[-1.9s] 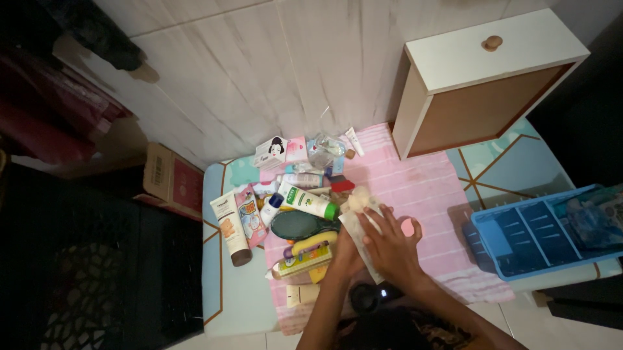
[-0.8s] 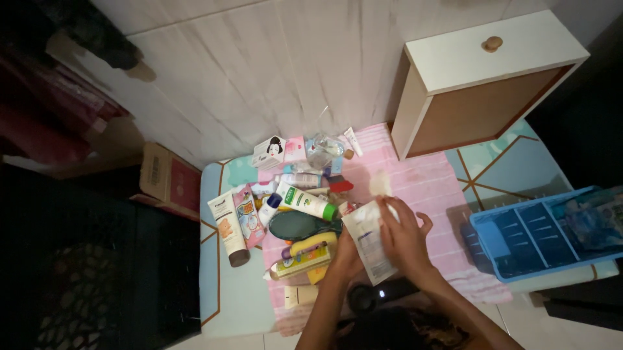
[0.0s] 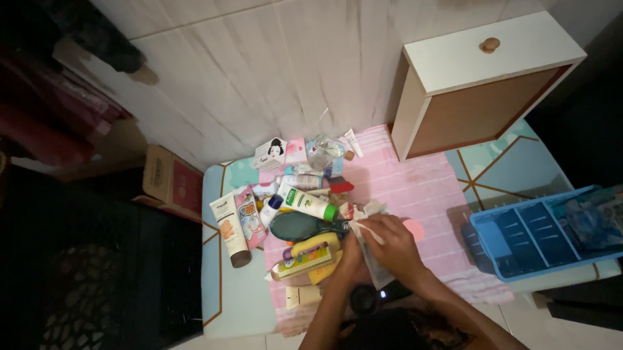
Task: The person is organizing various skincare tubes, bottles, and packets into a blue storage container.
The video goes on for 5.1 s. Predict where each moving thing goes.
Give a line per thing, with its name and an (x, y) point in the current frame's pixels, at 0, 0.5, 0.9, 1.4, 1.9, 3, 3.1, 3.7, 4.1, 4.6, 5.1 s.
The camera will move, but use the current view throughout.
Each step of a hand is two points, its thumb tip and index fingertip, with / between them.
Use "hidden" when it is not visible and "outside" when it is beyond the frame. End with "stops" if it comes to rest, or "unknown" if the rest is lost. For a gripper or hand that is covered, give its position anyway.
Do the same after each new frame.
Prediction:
pink Kool Fever packet: (373, 255) (375, 242) (383, 227) (424, 227) (488, 224) (582, 243) (576, 242) (562, 242) (565, 244) (581, 243) (595, 226)
crumpled white tissue: (371, 231) (407, 208) (412, 242) (461, 237) (550, 257) outside outside outside outside outside outside
left hand: (360, 218)/(390, 219) (355, 213)/(383, 212) (366, 204)/(393, 200) (406, 202)/(403, 187) (479, 213)/(481, 207) outside outside/(622, 201) (604, 215)/(595, 211) (604, 220)/(593, 211) (621, 220)/(617, 215) outside
right hand: (364, 233)/(361, 223) (412, 210)/(404, 195) (392, 243)/(393, 226) (443, 229)/(448, 222) (556, 230)/(557, 221) outside outside outside outside outside outside

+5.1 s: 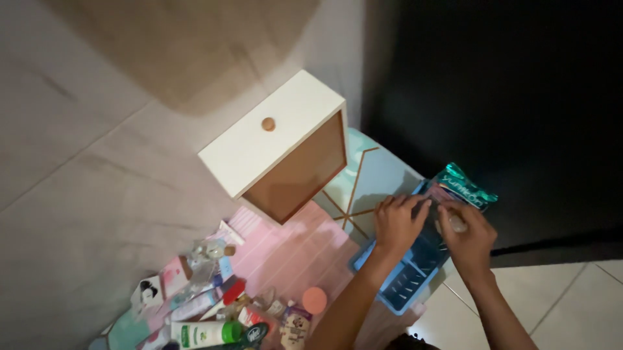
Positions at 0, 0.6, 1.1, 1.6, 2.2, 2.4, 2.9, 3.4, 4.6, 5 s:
pink Kool Fever packet: outside outside outside outside outside outside outside outside (209, 300) (279, 268)
crumpled white tissue: (456, 223) (381, 231) (313, 261) (272, 289) (234, 325) (218, 341) outside outside (264, 311) (294, 293)
left hand: (427, 202)/(422, 199) (342, 221)/(343, 230) (279, 274)/(284, 276) (231, 319)/(242, 315) (211, 340)/(215, 333) outside/(197, 349) outside outside outside/(176, 346) (259, 309)/(251, 295)
right hand: (441, 210)/(447, 204) (366, 219)/(367, 211) (297, 254)/(297, 246) (257, 287)/(255, 279) (218, 329)/(216, 321) (202, 347)/(198, 337) outside outside (251, 312)/(246, 306) (281, 283)/(276, 278)

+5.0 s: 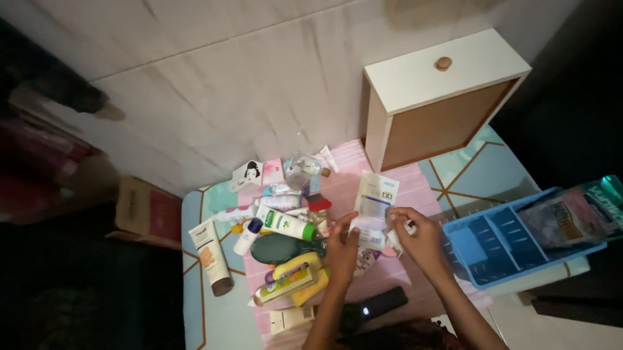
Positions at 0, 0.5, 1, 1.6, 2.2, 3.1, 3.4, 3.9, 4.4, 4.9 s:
pink Kool Fever packet: (556, 220) (556, 220) (556, 220) (556, 220) (525, 199) (435, 186) stops
pink Kool Fever packet: (375, 209) (378, 215) (364, 223) (362, 223) (362, 223) (362, 223) (362, 223) (361, 212) (364, 206) (363, 236)
crumpled white tissue: (406, 229) (430, 224) (459, 224) (518, 248) (502, 224) (435, 226) (434, 227) (400, 218) (410, 213) (400, 211)
blue divided storage container: (516, 238) (516, 238) (516, 238) (512, 245) (500, 237) (444, 225) stops
left hand: (357, 229)/(355, 215) (360, 237)/(355, 218) (358, 230)/(354, 213) (460, 230)/(455, 211) (457, 251)/(465, 230) (431, 270)/(413, 242) (393, 242)/(383, 234) (386, 222)/(374, 200) (382, 208)/(366, 191) (344, 224)/(361, 219)
right hand: (398, 216)/(393, 210) (421, 216)/(422, 204) (451, 216)/(454, 207) (527, 215)/(537, 213) (504, 210)/(504, 203) (429, 213)/(423, 207) (425, 210)/(428, 192) (402, 196)/(400, 186) (430, 189)/(420, 186) (409, 201)/(407, 191)

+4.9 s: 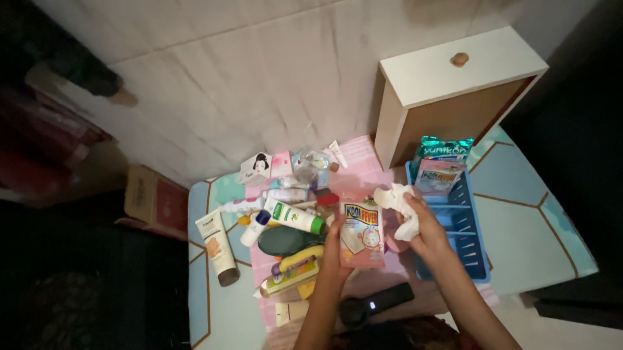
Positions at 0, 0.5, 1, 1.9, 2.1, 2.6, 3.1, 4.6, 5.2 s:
pink Kool Fever packet: (361, 230) (367, 243) (366, 245) (369, 247) (371, 247) (372, 250) (373, 252) (361, 249) (362, 247)
crumpled white tissue: (399, 207) (381, 237) (373, 243) (382, 234) (383, 233) (378, 238) (378, 238) (384, 234) (377, 241)
left hand: (343, 218)/(360, 213) (357, 243)/(363, 234) (344, 233)/(361, 231) (349, 234)/(365, 233) (351, 234)/(368, 235) (353, 236)/(371, 235) (352, 235)/(377, 237) (335, 233)/(354, 229) (336, 232)/(356, 230)
right hand: (408, 197)/(407, 187) (373, 236)/(371, 220) (367, 240)/(362, 230) (376, 232)/(371, 220) (376, 230)/(372, 219) (373, 235)/(367, 223) (373, 236)/(369, 224) (381, 232)/(373, 219) (373, 241)/(366, 229)

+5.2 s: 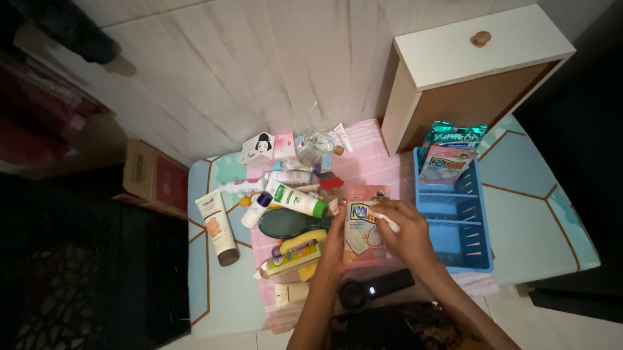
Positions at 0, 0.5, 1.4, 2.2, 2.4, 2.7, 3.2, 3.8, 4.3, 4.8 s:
crumpled white tissue: (386, 220) (389, 218) (394, 216) (387, 221) (378, 223) (376, 226) (372, 231) (388, 223) (399, 217) (406, 211)
left hand: (342, 210)/(362, 209) (347, 211)/(366, 208) (353, 211)/(373, 209) (356, 207)/(378, 208) (355, 205)/(380, 208) (347, 203)/(371, 204) (346, 204)/(371, 203) (342, 206)/(363, 203) (345, 207)/(365, 204) (350, 210)/(371, 209)
right hand: (381, 219)/(374, 207) (384, 217)/(377, 204) (388, 216)/(383, 201) (383, 221)/(375, 206) (376, 224)/(371, 210) (376, 229)/(370, 216) (373, 234)/(368, 221) (381, 222)/(376, 211) (393, 216)/(388, 202) (401, 209)/(393, 197)

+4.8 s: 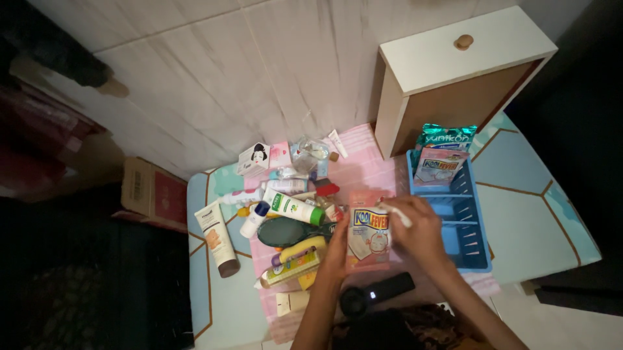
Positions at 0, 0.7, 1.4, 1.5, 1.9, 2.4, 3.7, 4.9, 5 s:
pink Kool Fever packet: (369, 232) (375, 237) (379, 240) (381, 241) (384, 243) (381, 243) (374, 237) stops
crumpled white tissue: (398, 214) (404, 212) (399, 216) (394, 220) (387, 223) (376, 231) (384, 224) (396, 218) (394, 221)
left hand: (345, 216)/(365, 214) (346, 212)/(373, 213) (355, 216)/(381, 221) (358, 217)/(383, 221) (362, 218)/(383, 220) (357, 217)/(383, 216) (347, 213)/(372, 214) (342, 211)/(370, 210) (342, 211)/(371, 211)
right hand: (394, 213)/(385, 201) (400, 211)/(394, 197) (394, 215)/(388, 202) (386, 218)/(381, 204) (381, 221)/(374, 207) (371, 230)/(363, 218) (381, 223)/(372, 210) (392, 216)/(386, 205) (389, 220)/(380, 209)

